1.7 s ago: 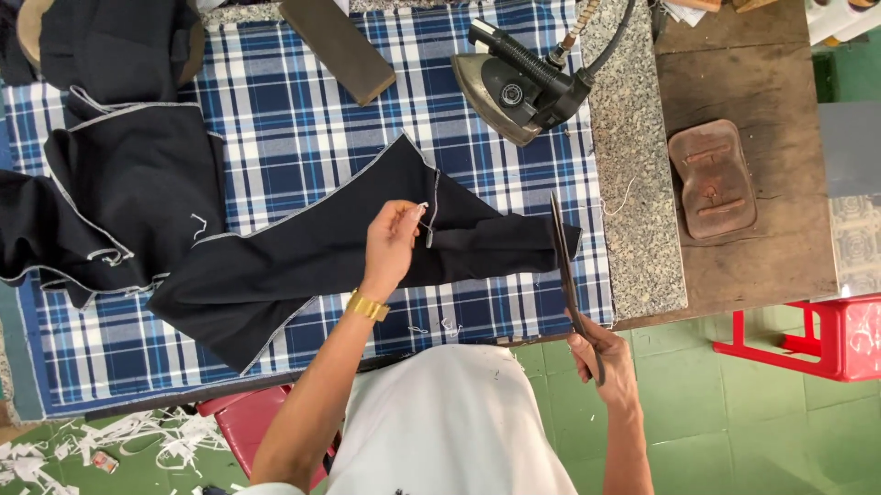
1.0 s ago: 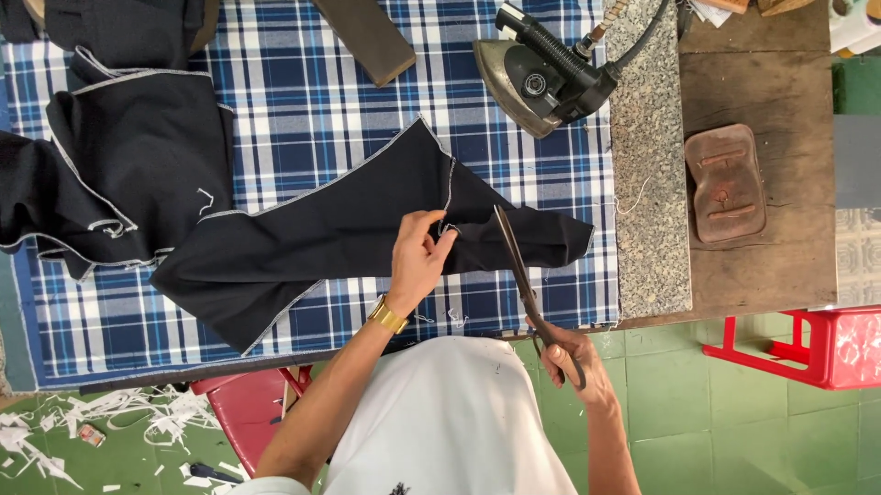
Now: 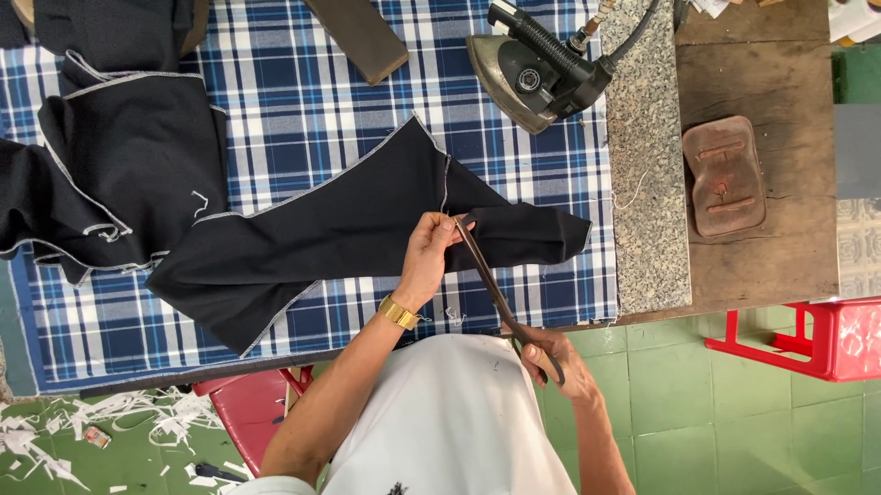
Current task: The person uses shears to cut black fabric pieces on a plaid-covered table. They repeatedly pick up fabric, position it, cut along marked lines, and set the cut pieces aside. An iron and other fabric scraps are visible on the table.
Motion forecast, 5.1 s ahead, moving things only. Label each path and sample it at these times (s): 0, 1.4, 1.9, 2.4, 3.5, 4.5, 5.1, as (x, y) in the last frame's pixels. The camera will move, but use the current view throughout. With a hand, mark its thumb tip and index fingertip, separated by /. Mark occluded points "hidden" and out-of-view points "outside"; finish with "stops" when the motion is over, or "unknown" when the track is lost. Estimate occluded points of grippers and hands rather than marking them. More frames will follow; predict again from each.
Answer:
large black tailor's shears: (504, 305) (630, 288) (631, 284) (684, 332) (646, 286) (640, 306) (649, 314)
long black fabric piece with white stitched edges: (351, 234) (376, 233) (377, 236) (381, 234) (381, 234) (375, 231) (370, 233)
left hand: (447, 219)/(450, 227) (479, 212)/(468, 172) (453, 272)/(449, 267) (617, 240)/(624, 225) (422, 382)/(415, 398) (475, 296)/(464, 286) (482, 294)/(474, 285)
right hand: (522, 345)/(508, 325) (629, 323)/(616, 312) (636, 316)/(623, 302) (685, 368)/(664, 346) (657, 325)/(636, 301) (622, 343)/(642, 332) (644, 342)/(637, 337)

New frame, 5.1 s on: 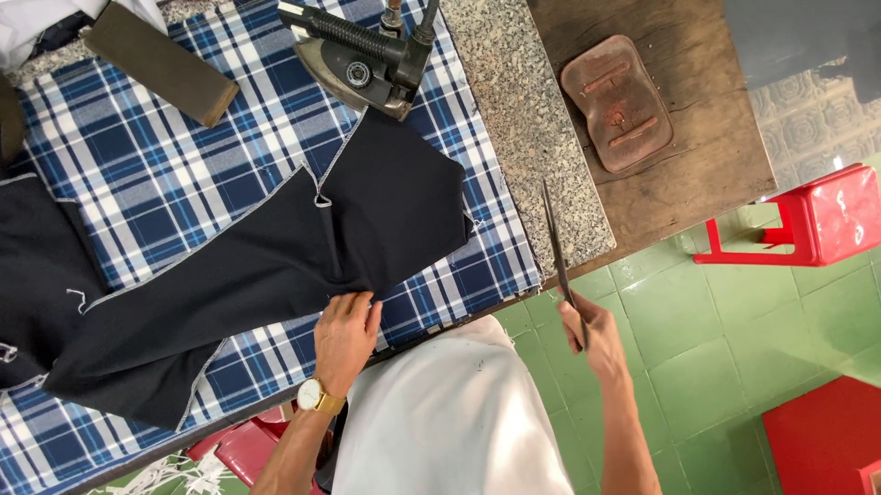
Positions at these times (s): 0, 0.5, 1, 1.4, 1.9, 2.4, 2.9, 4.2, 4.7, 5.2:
large black tailor's shears: (562, 272) (531, 315) (607, 313) (621, 319) (608, 306) (576, 284) (527, 242) (486, 240) (495, 225) (504, 212)
long black fabric piece with white stitched edges: (262, 272) (262, 270) (263, 267) (263, 267) (263, 267) (262, 271) (255, 278) (281, 272) (258, 284) (256, 282)
left hand: (382, 303)/(373, 295) (475, 250)/(469, 234) (540, 298)/(531, 292) (540, 336)/(540, 328) (526, 239)/(528, 217) (472, 269)/(473, 255) (328, 295)/(307, 273) (80, 300)/(67, 297) (235, 429)/(237, 445) (269, 314)/(235, 285)
right hand: (557, 305)/(560, 297) (538, 352)/(539, 335) (611, 347)/(596, 332) (624, 355)/(610, 338) (611, 343)/(596, 322) (582, 321)/(570, 301) (532, 279)/(525, 264) (484, 266)/(487, 262) unknown

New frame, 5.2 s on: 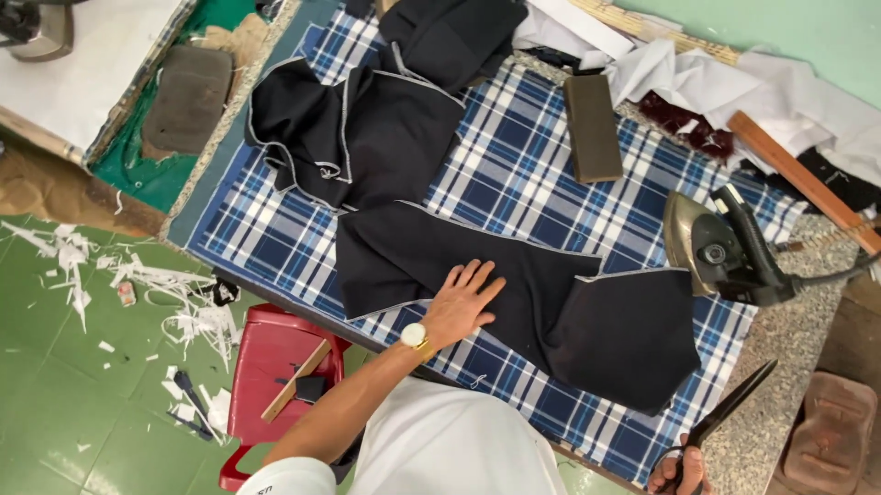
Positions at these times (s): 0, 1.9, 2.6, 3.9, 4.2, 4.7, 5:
large black tailor's shears: (709, 424) (724, 479) (715, 457) (708, 460) (717, 466) (716, 460) (722, 451)
long black fabric piece with white stitched edges: (512, 292) (580, 276) (475, 258) (487, 264) (469, 268) (425, 249) (402, 249)
left hand: (492, 316)/(503, 282) outside (381, 140)/(372, 126) (441, 185)/(439, 168) (458, 238)/(472, 213) (212, 131)/(210, 145) (117, 139)/(137, 191)
right hand: (699, 450)/(686, 439) outside/(688, 480) (698, 481)/(681, 462) (693, 483)/(676, 463) (698, 488)/(681, 470) (697, 483)/(681, 464) (705, 474)/(688, 457)

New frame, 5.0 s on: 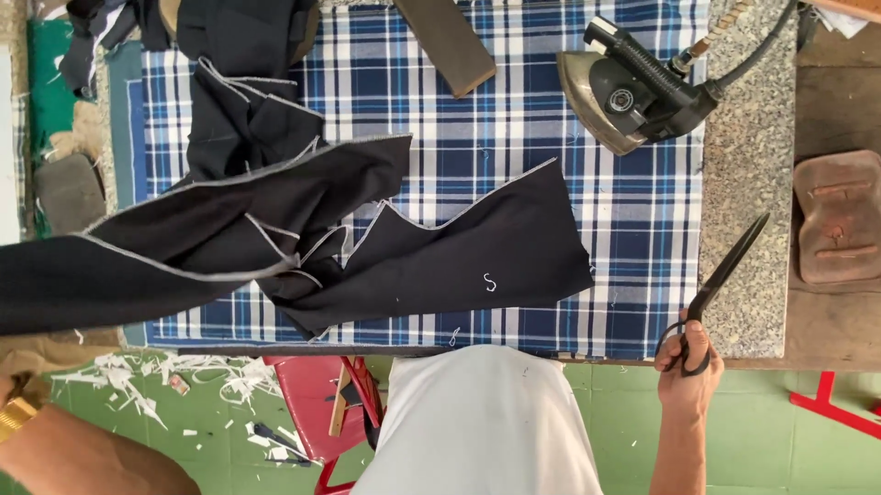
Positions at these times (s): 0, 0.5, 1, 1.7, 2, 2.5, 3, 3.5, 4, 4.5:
large black tailor's shears: (708, 293) (722, 316) (730, 326) (730, 331) (700, 323) (660, 331) (629, 325) (646, 321) (700, 328) (707, 313)
long black fabric piece with white stitched edges: (344, 241) (414, 232) (427, 237) (439, 243) (449, 247) (459, 252) (465, 249) (465, 254) (494, 244) (456, 247)
left hand: outside/(62, 316) (478, 202)/(468, 193) (495, 283)/(493, 284) (538, 219)/(532, 201) (538, 192)/(533, 194) (604, 267)/(596, 265) (603, 267)/(598, 262) (605, 263)/(600, 258) (381, 184)/(384, 182) (582, 314)/(584, 268)
right hand: (695, 324)/(679, 313) (709, 344)/(693, 334) (717, 352)/(700, 346) (708, 366)/(696, 360) (689, 355)/(673, 355) (661, 364)/(644, 352) (627, 362)/(624, 348) (633, 353)/(633, 343) (687, 349)/(682, 344) (701, 345)/(689, 329)

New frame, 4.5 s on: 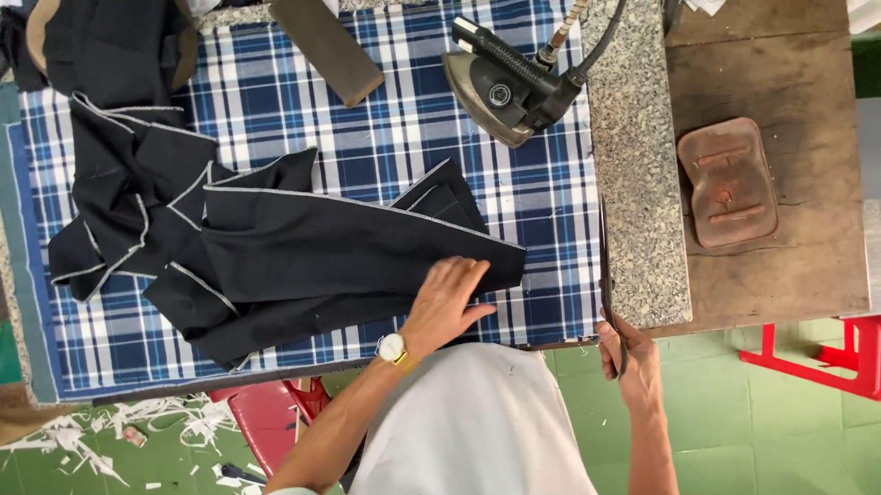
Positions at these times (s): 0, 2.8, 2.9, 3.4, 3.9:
large black tailor's shears: (607, 292) (523, 239) (518, 238) (523, 239) (535, 268)
long black fabric piece with white stitched edges: (337, 261) hidden outside (275, 463) (230, 473)
right hand: (602, 324)/(597, 309) (537, 270)/(534, 254) (532, 272)/(529, 257) (530, 273)/(531, 263) (534, 305)/(540, 289)

